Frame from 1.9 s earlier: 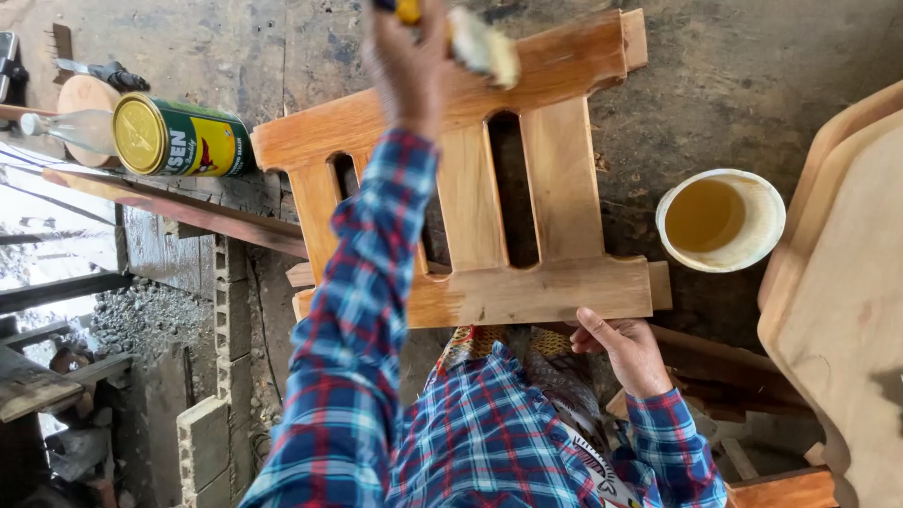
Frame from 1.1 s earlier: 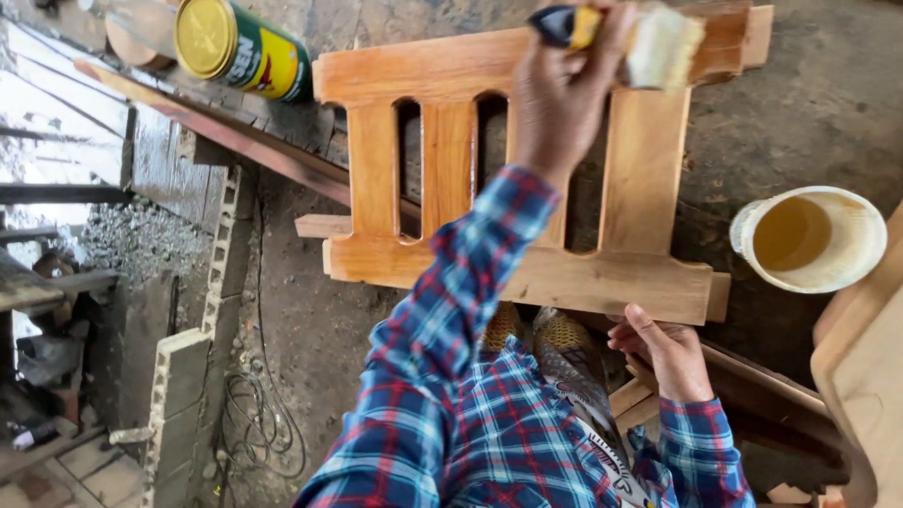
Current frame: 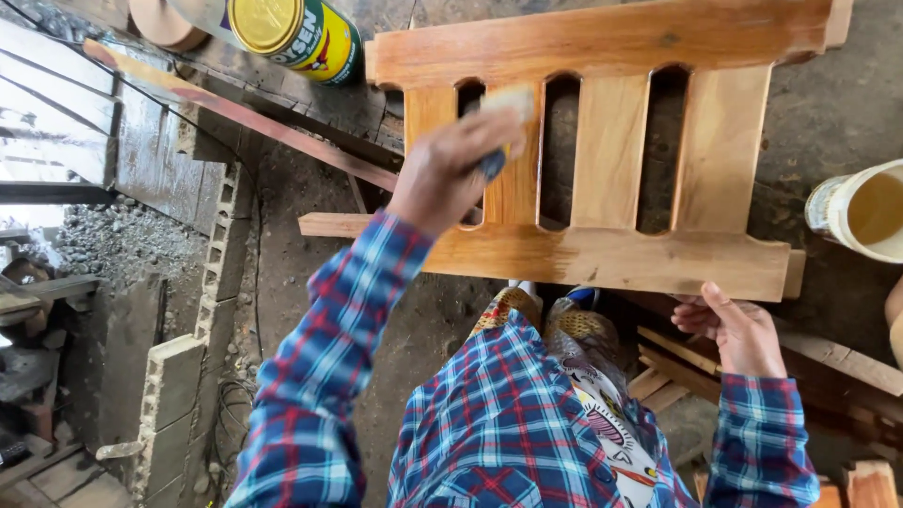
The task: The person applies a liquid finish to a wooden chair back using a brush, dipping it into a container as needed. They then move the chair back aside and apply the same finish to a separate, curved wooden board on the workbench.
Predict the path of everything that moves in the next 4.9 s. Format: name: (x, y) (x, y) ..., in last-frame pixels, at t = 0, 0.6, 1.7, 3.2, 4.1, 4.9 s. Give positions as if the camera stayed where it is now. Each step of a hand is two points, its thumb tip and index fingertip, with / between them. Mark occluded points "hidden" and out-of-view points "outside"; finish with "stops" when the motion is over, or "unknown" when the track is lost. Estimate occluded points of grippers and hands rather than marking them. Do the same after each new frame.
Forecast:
paintbrush with yellow and dark handle: (501, 135) (503, 217) (369, 256) (720, 289) (563, 297) (573, 295)
left hand: (512, 146)/(523, 135) (515, 240)/(532, 216) (385, 252)/(375, 246) (747, 299)/(733, 274) (586, 306)/(585, 295) (595, 306)/(592, 291)
right hand: (707, 285)/(683, 302) (706, 285)/(682, 304) (714, 281)/(691, 294) (789, 277)/(813, 270) (806, 270)/(809, 273) (801, 270)/(803, 276)

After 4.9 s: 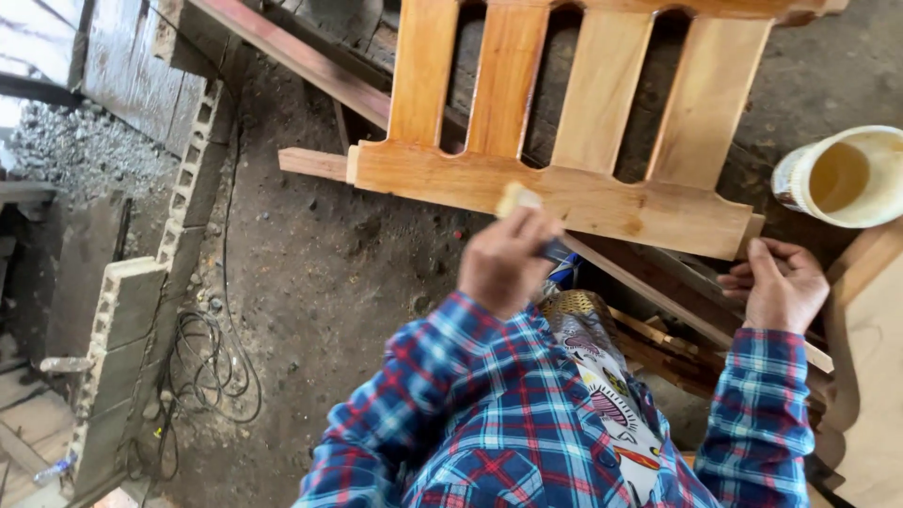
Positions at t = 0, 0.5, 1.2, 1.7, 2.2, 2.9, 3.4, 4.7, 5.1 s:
paintbrush with yellow and dark handle: (536, 226) (487, 174) (540, 171) (522, 146) (898, 144) outside outside outside outside
white plastic tub of finish: (844, 176) (844, 176) (844, 176) (844, 176) (844, 176) (800, 177) (795, 179) (801, 180) (794, 173)
left hand: (556, 240)/(555, 223) (488, 161)/(480, 161) (554, 177)/(550, 167) (529, 143)/(531, 141) outside outside outside outside outside
right hand: (754, 239)/(754, 245) (753, 237)/(752, 243) (758, 239)/(763, 237) (747, 259)/(770, 249) (709, 260)/(743, 249) (764, 196)/outside (800, 182)/outside (794, 168)/outside outside

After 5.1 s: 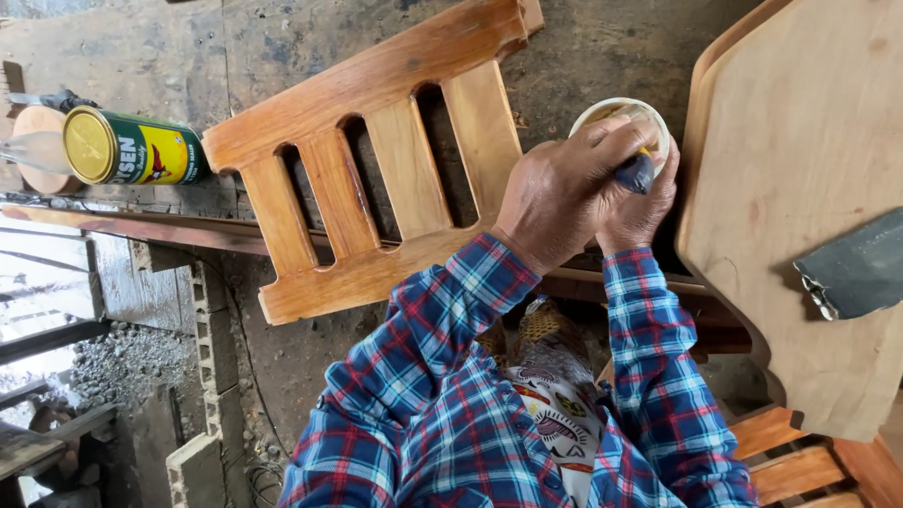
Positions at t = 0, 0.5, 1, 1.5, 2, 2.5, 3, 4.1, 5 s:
paintbrush with yellow and dark handle: (638, 158) (625, 178) (596, 139) (602, 139) (621, 141) (611, 150) (577, 123) (265, 318) (245, 309)
white plastic tub of finish: (621, 143) (614, 146) (617, 148) (617, 147) (600, 149) (609, 150) (637, 135) stops
left hand: (644, 163)/(659, 132) (613, 171)/(652, 170) (617, 137)/(613, 125) (618, 126)/(611, 123) (643, 130)/(631, 128) (634, 162)/(629, 151) (567, 124)/(570, 118) (226, 341)/(244, 333) (225, 326)/(235, 326)
right hand: (661, 140)/(653, 117) (624, 153)/(654, 129) (590, 145)/(655, 121) (587, 153)/(658, 124) (566, 169)/(647, 125) (573, 168)/(657, 128) (583, 147)/(688, 131) (545, 280)/(574, 217) (558, 268)/(572, 210)

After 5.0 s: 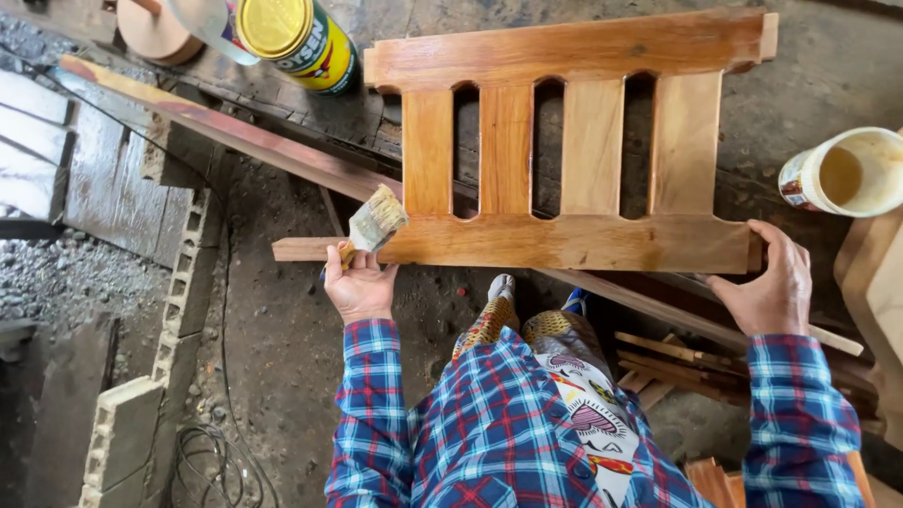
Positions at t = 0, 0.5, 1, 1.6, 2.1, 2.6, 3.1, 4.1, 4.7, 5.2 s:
paintbrush with yellow and dark handle: (358, 237) (345, 182) (428, 145) (616, 127) (627, 125) (619, 202) (613, 183) (614, 203) (595, 200) (619, 87)
slatted wooden chair back: (567, 148) (562, 134) (565, 131) (576, 132) stops
left hand: (332, 248)/(343, 251) (310, 194)/(324, 199) (409, 139)/(413, 139) (619, 145)/(636, 126) (634, 138)/(655, 113) (620, 210)/(621, 216) (610, 193)/(630, 186) (615, 205)/(615, 220) (594, 217)/(606, 211) (625, 100)/(624, 93)
right hand: (711, 278)/(753, 224) (669, 281)/(715, 246) (676, 285)/(735, 249) (718, 290)/(749, 270) (721, 292)/(746, 272) (723, 289)/(741, 276) stops

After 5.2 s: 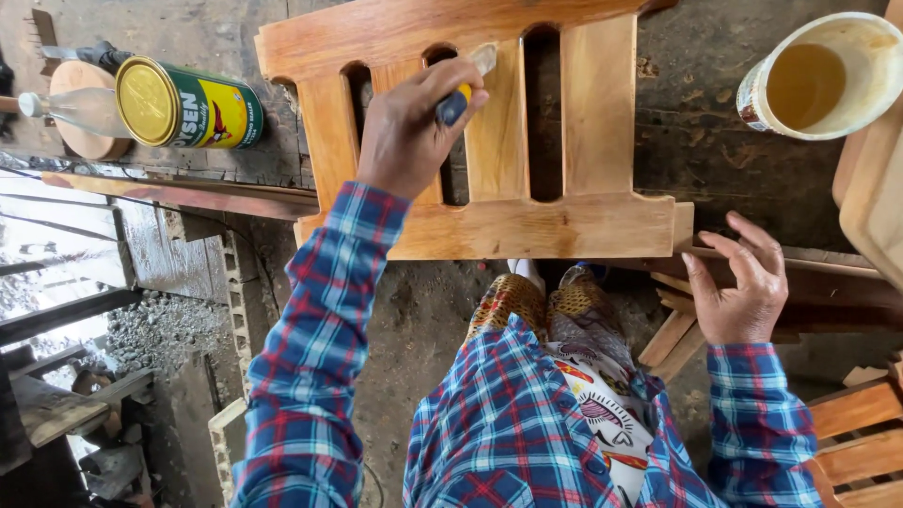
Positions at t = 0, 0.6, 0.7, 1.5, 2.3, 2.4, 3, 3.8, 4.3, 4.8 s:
paintbrush with yellow and dark handle: (467, 85) (472, 217) (476, 164) (505, 242) (508, 218) (483, 148) (477, 228) (489, 234) (597, 161) (650, 18)
left hand: (481, 95)/(475, 90) (486, 236)/(493, 209) (482, 173)/(495, 135) (517, 268)/(522, 249) (509, 230)/(529, 215) (493, 158)/(504, 134) (470, 232)/(495, 208) (500, 249)/(503, 237) (615, 183)/(605, 175) (677, 39)/(667, 30)

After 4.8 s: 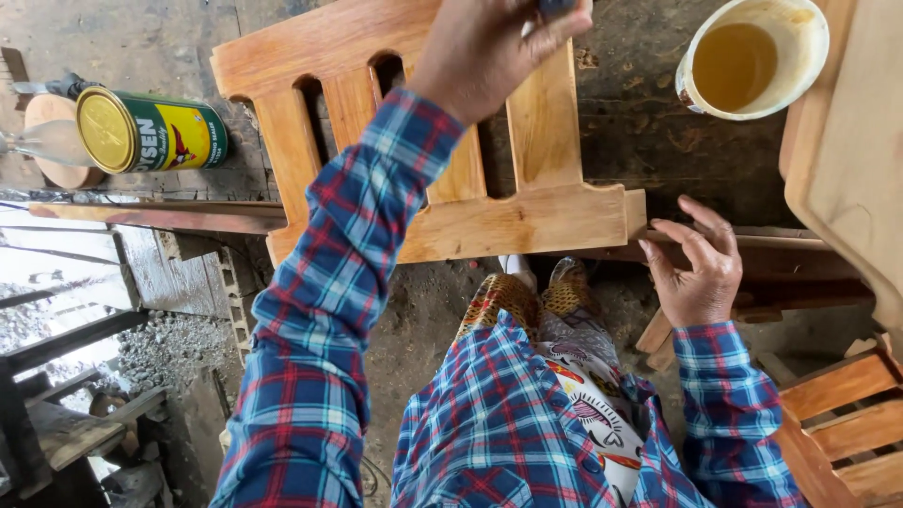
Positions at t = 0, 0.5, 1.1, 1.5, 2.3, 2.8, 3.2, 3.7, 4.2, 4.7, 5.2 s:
paintbrush with yellow and dark handle: (556, 8) (555, 185) (539, 98) (535, 196) (601, 159) (572, 31) (559, 122) (515, 72) (446, 104) (438, 213) (409, 96)
left hand: (585, 28)/(574, 19) (555, 207)/(569, 182) (559, 116)/(559, 99) (546, 220)/(556, 193) (613, 168)/(616, 167) (593, 43)/(593, 34) (569, 146)/(581, 126) (533, 98)/(531, 74) (464, 121)/(471, 102) (449, 227)/(452, 221) (426, 107)/(419, 108)

